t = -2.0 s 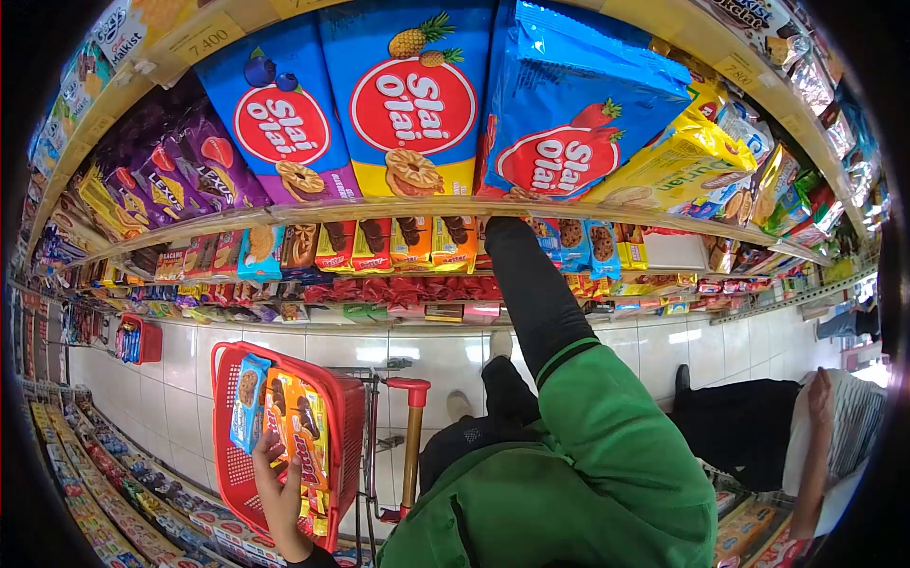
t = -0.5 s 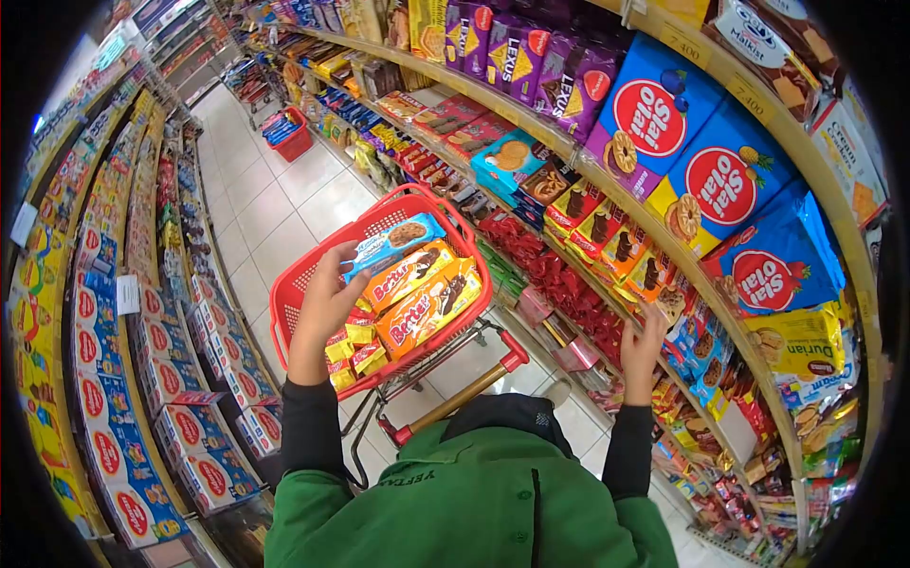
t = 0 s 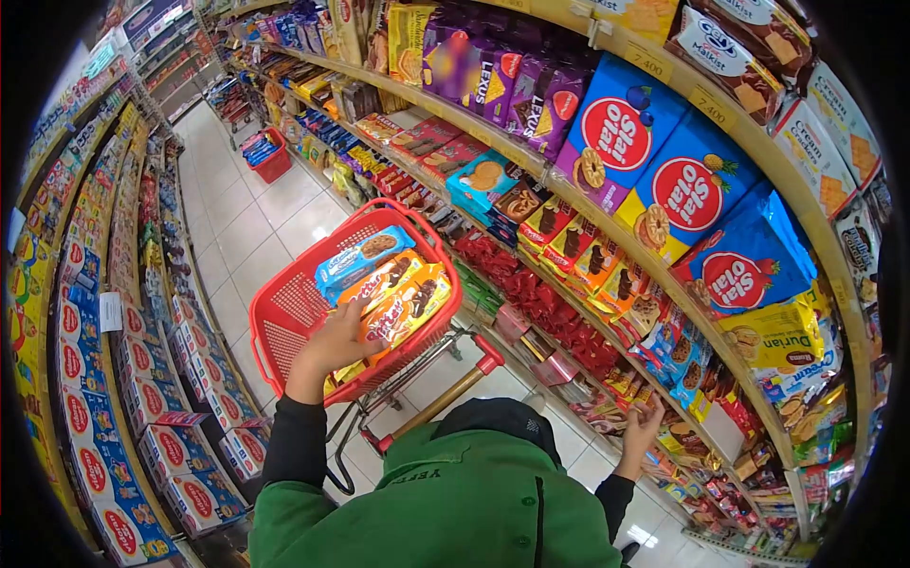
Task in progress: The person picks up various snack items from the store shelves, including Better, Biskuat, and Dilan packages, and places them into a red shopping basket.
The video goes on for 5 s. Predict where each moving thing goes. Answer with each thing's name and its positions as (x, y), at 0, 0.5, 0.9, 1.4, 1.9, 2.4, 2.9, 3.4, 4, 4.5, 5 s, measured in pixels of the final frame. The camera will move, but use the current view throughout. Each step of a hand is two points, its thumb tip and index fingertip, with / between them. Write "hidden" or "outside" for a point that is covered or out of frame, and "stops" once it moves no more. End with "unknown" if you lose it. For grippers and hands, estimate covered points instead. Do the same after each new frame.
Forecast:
orange Better biscuit pack: (407, 307) (407, 304) (370, 265) (374, 279) (386, 275) (410, 298) (405, 292) (418, 314) (430, 321) (580, 297) (632, 289)
left hand: (384, 346)/(366, 303) (397, 351)/(373, 309) (343, 305)/(327, 268) (325, 299)/(327, 247) (336, 293)/(334, 244) (362, 314)/(366, 268) (357, 310)/(360, 255) (367, 319)/(376, 260) (377, 330)/(381, 271) (373, 309)/(381, 261) (374, 310)/(384, 267)
right hand: (633, 407)/(654, 394) (596, 354)/(608, 320) (549, 316)/(553, 282) (441, 275)/(446, 253) (447, 264)/(448, 258) (479, 283)/(473, 282) (465, 276)/(462, 275) (473, 322)/(455, 304) (487, 317)/(467, 323) (609, 333)/(595, 322) (638, 300)/(639, 299)

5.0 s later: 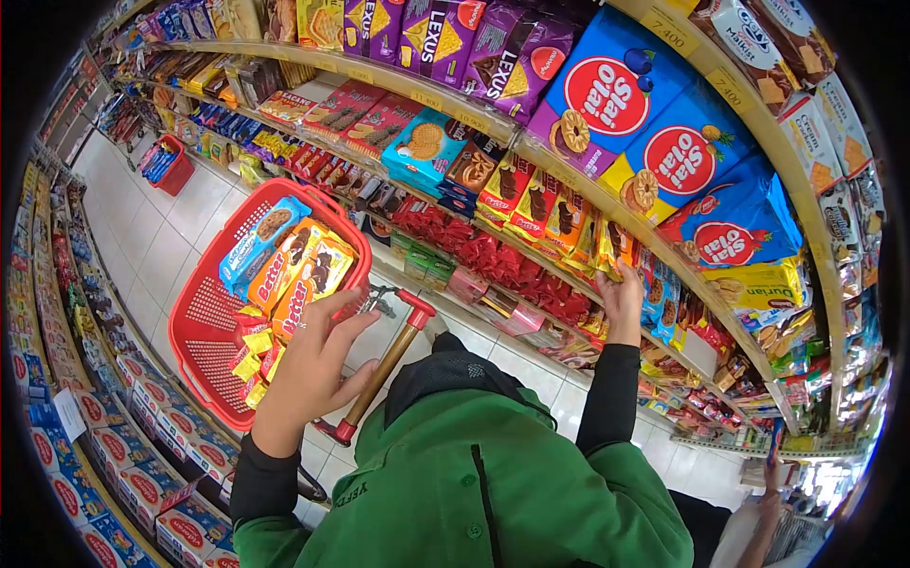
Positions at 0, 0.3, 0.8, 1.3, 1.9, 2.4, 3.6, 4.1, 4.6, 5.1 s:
orange Better biscuit pack: (314, 287) (314, 287) (314, 287) (314, 287) (314, 287) (314, 287) (215, 236) (201, 172) (208, 201) (216, 217)
left hand: (371, 362)/(374, 313) (368, 358)/(370, 313) (351, 346)/(352, 308) (341, 340)/(324, 282) (209, 281)/(151, 262) (216, 234)/(179, 204) (163, 206)/(145, 186) (167, 198)/(150, 179) (234, 224)/(226, 192) (226, 212)/(221, 196)
right hand: (622, 260)/(620, 257) (611, 253)/(611, 251) (607, 249)/(612, 246) (609, 248)/(607, 250) (500, 260)/(504, 254) (323, 248)/(316, 228) (271, 225)/(267, 210) (287, 157)/(287, 154) (301, 226)/(307, 224) (283, 272)/(282, 238)

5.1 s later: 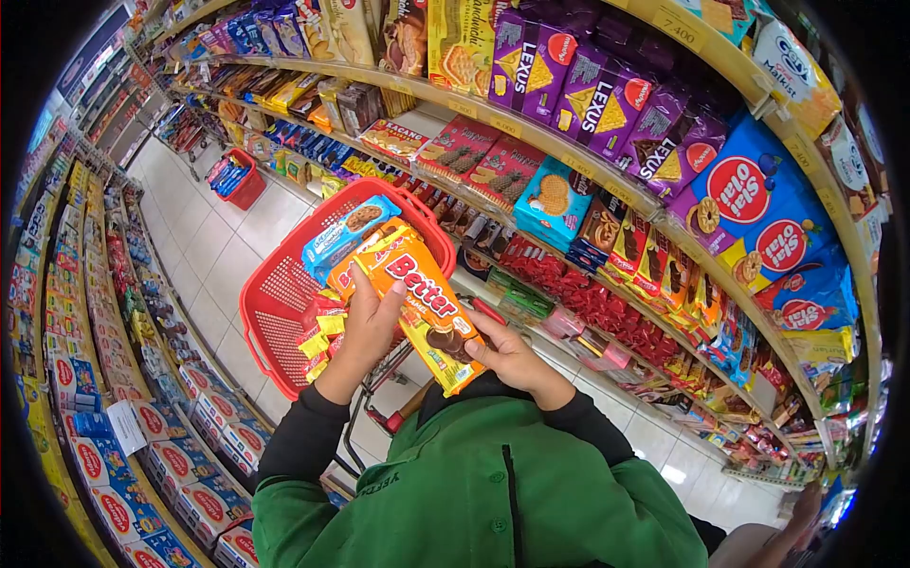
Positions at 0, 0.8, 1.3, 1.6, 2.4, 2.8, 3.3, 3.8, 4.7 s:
orange Better biscuit pack: (424, 304) (586, 301) (676, 292) (682, 293) (686, 285) stops
left hand: (398, 281)/(381, 258) (432, 310)/(406, 268) (431, 313)/(407, 268) (427, 310)/(405, 267) (427, 305)/(404, 264) (425, 304)/(401, 263) (423, 303)/(400, 263) (424, 306)/(403, 265) (348, 256)/(331, 234)
right hand: (464, 346)/(454, 307) (599, 345)/(608, 299) (652, 317)/(680, 312) (667, 314)/(688, 323) (681, 294)/(677, 296) (680, 287)/(678, 289) (680, 283)/(678, 285) (710, 314)/(707, 315) (586, 398)/(590, 395)

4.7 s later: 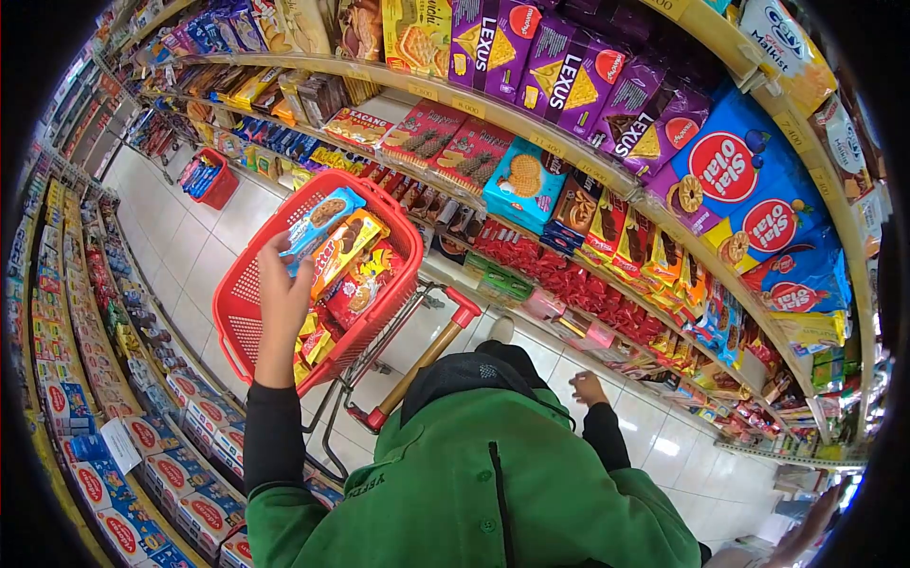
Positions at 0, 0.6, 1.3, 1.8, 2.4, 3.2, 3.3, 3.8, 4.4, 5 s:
orange Better biscuit pack: (346, 248) (352, 250) (420, 277) (459, 331) (468, 318) (563, 257) (600, 253) (649, 265) (673, 265) (670, 258)
left hand: (307, 257)/(288, 235) (332, 291)/(307, 260) (366, 323)/(351, 264) (409, 361)/(411, 299) (417, 345)/(403, 279) (410, 332)/(422, 293) (409, 333)/(423, 292) (406, 328)/(422, 293) (403, 323)/(418, 291) (403, 321)/(416, 288)
right hand: (570, 382)/(574, 378) (577, 405)/(576, 406) (562, 305)/(561, 291) (517, 331)/(506, 304) (545, 317)/(529, 303) (607, 304)/(592, 277) (632, 301)/(616, 280) (663, 301)/(657, 295) (691, 273)/(682, 270) (685, 257)/(688, 264)

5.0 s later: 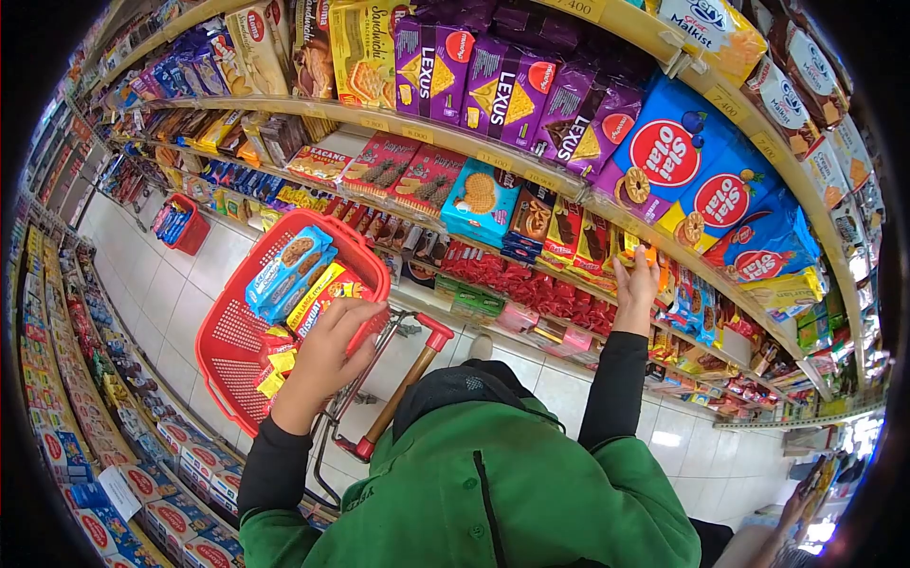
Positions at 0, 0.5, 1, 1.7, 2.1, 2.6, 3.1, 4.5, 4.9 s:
slim red and yellow snack packet: hidden hidden hidden hidden hidden hidden (238, 330) (545, 346) (644, 368)
left hand: (372, 339)/(380, 306) (369, 340)/(379, 306) (365, 336)/(373, 303) (257, 290)/(240, 268) (278, 325)/(263, 321) (300, 339)/(283, 330) (195, 332)/(196, 327) (519, 368)/(506, 350) (535, 340)/(519, 319)
right hand: (642, 247)/(648, 253) (640, 245)/(642, 248) (640, 271)/(634, 274) (556, 378)/(557, 379) (565, 408)/(567, 410) (566, 401)/(566, 406) (553, 347)/(552, 347) (555, 335)/(536, 337) (636, 368)/(637, 361)

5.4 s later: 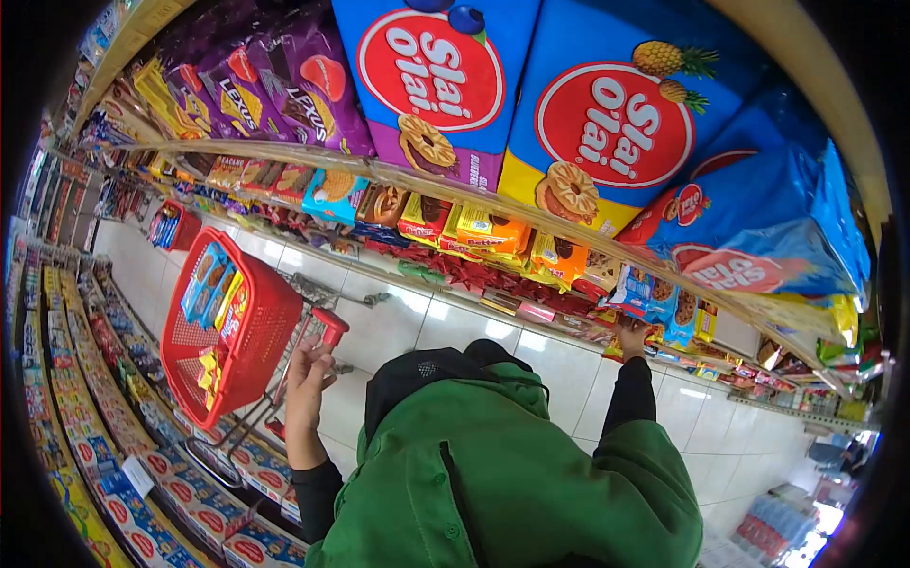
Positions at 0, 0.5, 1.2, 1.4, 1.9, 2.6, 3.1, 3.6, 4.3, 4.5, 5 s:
blue Dilan cookies pack: (203, 278) (203, 278) (203, 278) (203, 278) (203, 278) (201, 273) (204, 269) (156, 289) (222, 362) (237, 364) (280, 363)
left hand: (324, 356)/(318, 338) (340, 367)/(330, 351) (198, 428)/(189, 415) (157, 429)/(150, 417) (122, 364)/(124, 352) (190, 310)/(178, 294) (197, 307)/(180, 291) (151, 324)/(134, 308) (188, 378)/(161, 333) (190, 372)/(199, 333) (219, 382)/(217, 348)
right hand: (616, 323)/(627, 313) (613, 311)/(623, 304) (618, 313)/(628, 315) (607, 336)/(619, 336) (531, 388)/(542, 383) (522, 402)/(530, 396) (500, 412)/(507, 407) (431, 351)/(441, 337) (234, 370)/(248, 342) (251, 371)/(265, 349) (295, 402)/(301, 378)

